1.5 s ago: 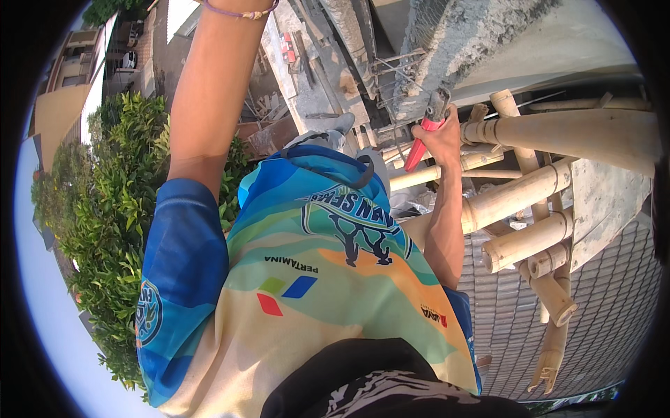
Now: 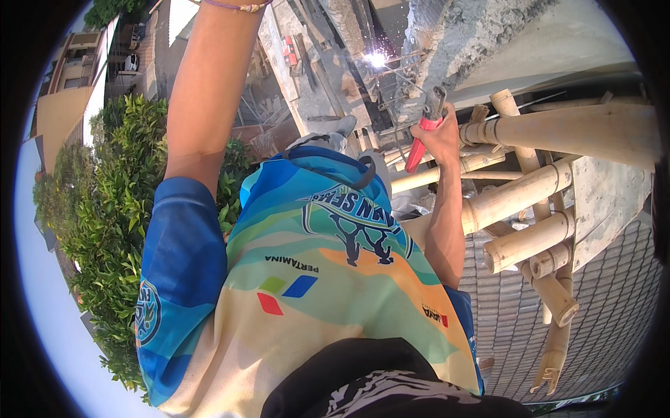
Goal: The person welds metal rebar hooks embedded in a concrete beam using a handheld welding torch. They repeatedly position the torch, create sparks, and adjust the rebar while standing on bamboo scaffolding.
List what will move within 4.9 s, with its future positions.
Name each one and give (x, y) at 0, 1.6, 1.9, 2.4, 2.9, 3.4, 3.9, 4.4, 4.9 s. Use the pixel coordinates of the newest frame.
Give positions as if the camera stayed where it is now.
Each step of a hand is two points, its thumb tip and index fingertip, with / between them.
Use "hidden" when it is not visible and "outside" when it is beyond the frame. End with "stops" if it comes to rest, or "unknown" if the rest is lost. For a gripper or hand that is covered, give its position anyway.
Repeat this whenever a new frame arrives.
red welding electrode holder: (428, 125) (436, 122) (437, 122) (440, 117) (448, 120) (457, 141) (407, 183) (394, 186) (367, 190)
right hand: (416, 128)/(434, 108) (425, 120)/(448, 101) (424, 117)/(449, 98) (430, 115)/(459, 97) (436, 118)/(462, 103) (446, 136)/(472, 125) (397, 171)/(416, 177) (392, 172)/(406, 186) (357, 180)/(381, 190)

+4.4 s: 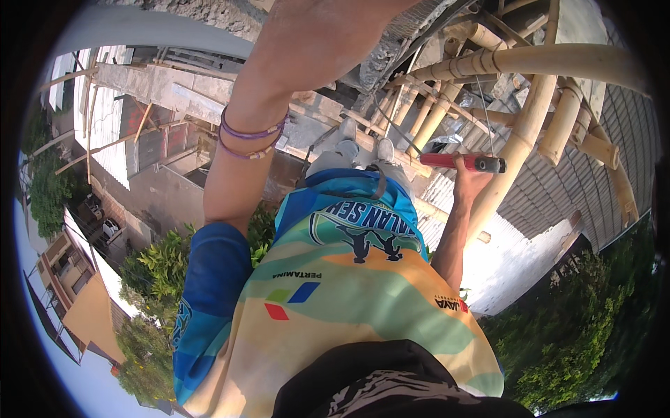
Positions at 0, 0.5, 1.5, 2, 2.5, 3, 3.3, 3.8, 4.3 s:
red welding electrode holder: (465, 162) (437, 174) (448, 174) (410, 161) (382, 152) (364, 146) stops
rectangular rebar stirrup: hidden hidden hidden hidden (265, 120) (265, 120) (265, 120) (268, 123) (280, 136)
left hand: outside (298, 188)/(299, 196) (320, 231)/(319, 233) (285, 174)/(286, 177) (276, 131)/(270, 132) (277, 126)/(276, 123) (276, 125)/(276, 124) (284, 132)/(284, 132) (285, 147)/(287, 143)
right hand: (456, 153)/(471, 156) (425, 174)/(444, 166) (434, 176)/(450, 160) (401, 166)/(407, 148) (377, 159)/(380, 144) (363, 154)/(365, 137) (358, 152)/(363, 137) stops

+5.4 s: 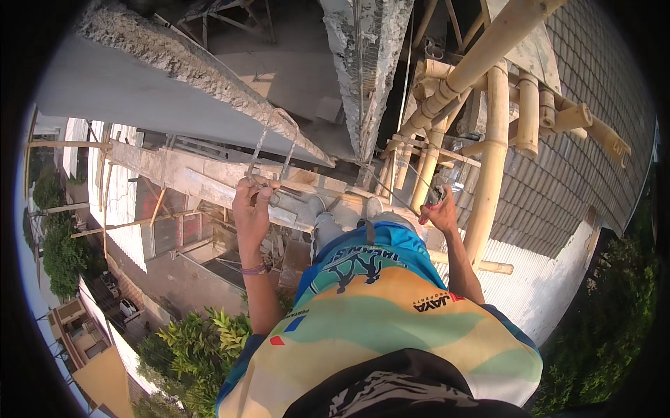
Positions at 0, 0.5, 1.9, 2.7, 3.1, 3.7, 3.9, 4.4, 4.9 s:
red welding electrode holder: (432, 201) (438, 205) (384, 170) (376, 214) (365, 214) (384, 193) (396, 196) stops
rectangular rebar stirrup: (273, 146) (328, 139) (356, 155) (394, 189) (389, 165) (372, 152) (351, 191) (355, 210) (372, 139)
left hand: (271, 185)/(266, 181) (312, 187)/(304, 180) (345, 175)/(341, 168) (383, 223)/(389, 198) (374, 185)/(387, 156) (351, 153)/(350, 134) (348, 167)/(346, 157) (357, 184)/(355, 179) (358, 164)/(354, 148)
right hand: (423, 206)/(435, 191) (429, 210)/(444, 194) (382, 179)/(398, 162) (343, 217)/(337, 194) (352, 214)/(354, 191) (376, 194)/(395, 182) (387, 194)/(408, 186) (383, 198)/(403, 187) (383, 199)/(403, 185)

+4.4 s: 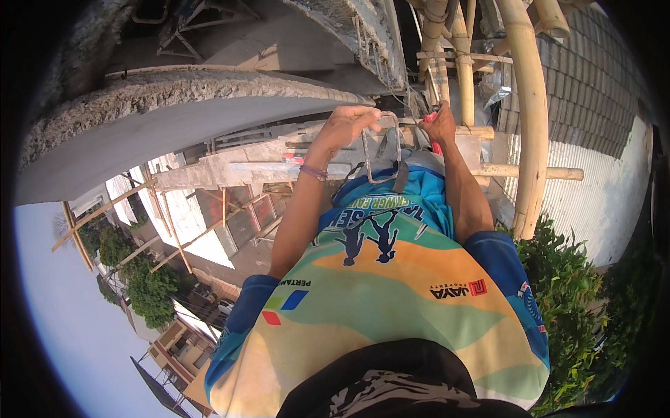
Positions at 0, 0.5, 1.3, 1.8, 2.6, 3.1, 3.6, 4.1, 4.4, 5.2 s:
rectangular rebar stirrup: (382, 147) (360, 63) (351, 117) (354, 94) (332, 14) (331, 10) (331, 10) (333, 9) (332, 10) (379, 148)
left hand: (376, 118)/(374, 113) (361, 96)/(352, 81) (342, 106)/(336, 97) (362, 116)/(359, 116) (353, 40)/(339, 38) (349, 36)/(333, 37) (348, 36)/(328, 41) (348, 37)/(332, 40) (350, 37)/(332, 41) (366, 117)/(367, 117)

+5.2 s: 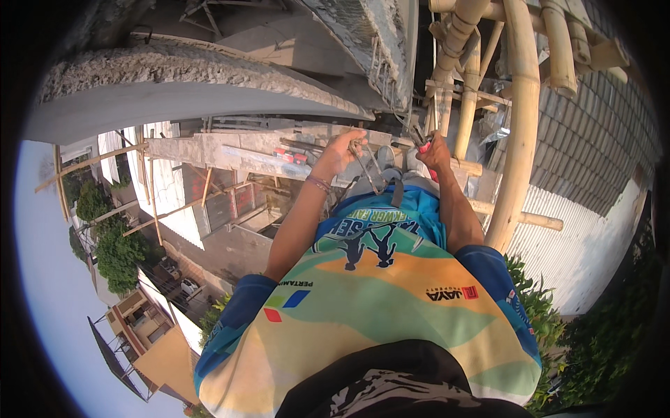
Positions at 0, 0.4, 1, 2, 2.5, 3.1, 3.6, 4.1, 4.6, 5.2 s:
red welding electrode holder: (425, 149) (425, 147) (426, 148) (425, 152) (425, 150) (425, 150) (423, 152) (411, 152) (416, 157) (404, 165)
rectangular rebar stirrup: (367, 165) (392, 155) (314, 67) (357, 52) (353, 46) (349, 35) (349, 26) (341, 27) (335, 27) (332, 28)
left hand: (362, 134)/(363, 133) (395, 166)/(396, 163) (317, 72)/(323, 71) (351, 61)/(337, 47) (348, 51)/(355, 39) (336, 16)/(348, 17) (336, 11)/(348, 15) (325, 7)/(340, 13) (312, 6)/(328, 12) outside/(333, 8)
right hand: (417, 154)/(431, 135) (417, 152)/(431, 135) (418, 153)/(433, 136) (416, 155)/(432, 138) (418, 155)/(433, 136) (418, 154)/(432, 137) (416, 154)/(430, 141) (407, 156)/(420, 142) (409, 154)/(424, 146) (396, 169)/(409, 161)

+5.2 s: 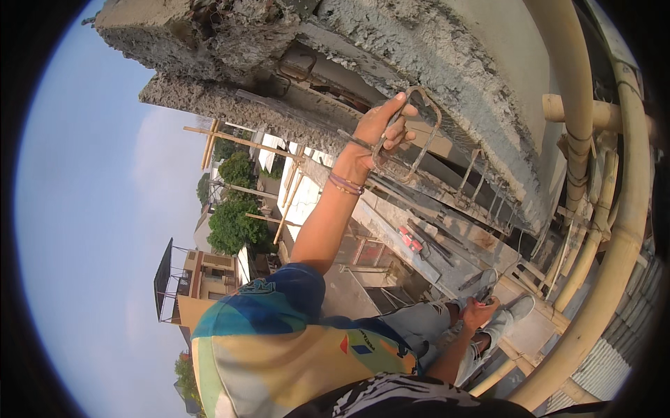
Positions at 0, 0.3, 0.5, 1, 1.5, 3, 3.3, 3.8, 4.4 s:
red welding electrode holder: (484, 299) (482, 303) (483, 302) (481, 304) (485, 304) (482, 301) (471, 263) (437, 199) (446, 200)
rectangular rebar stirrup: (408, 136) (396, 131) (394, 129) (402, 135) (407, 135) (413, 136) (418, 133) (421, 137) (414, 134)
left hand: (395, 95)/(412, 113) (380, 85)/(390, 105) (376, 85)/(385, 104) (382, 94)/(391, 113) (395, 94)/(398, 112) (409, 100)/(414, 103) (415, 91)/(423, 105) (422, 91)/(429, 104) (398, 161)/(393, 142)
right hand: (474, 300)/(492, 297) (472, 302)/(488, 300) (473, 301)/(490, 299) (474, 303)/(490, 301) (477, 304)/(494, 300) (471, 283)/(497, 285) (445, 235)/(486, 255) (407, 179)/(451, 194) (419, 177)/(467, 192)

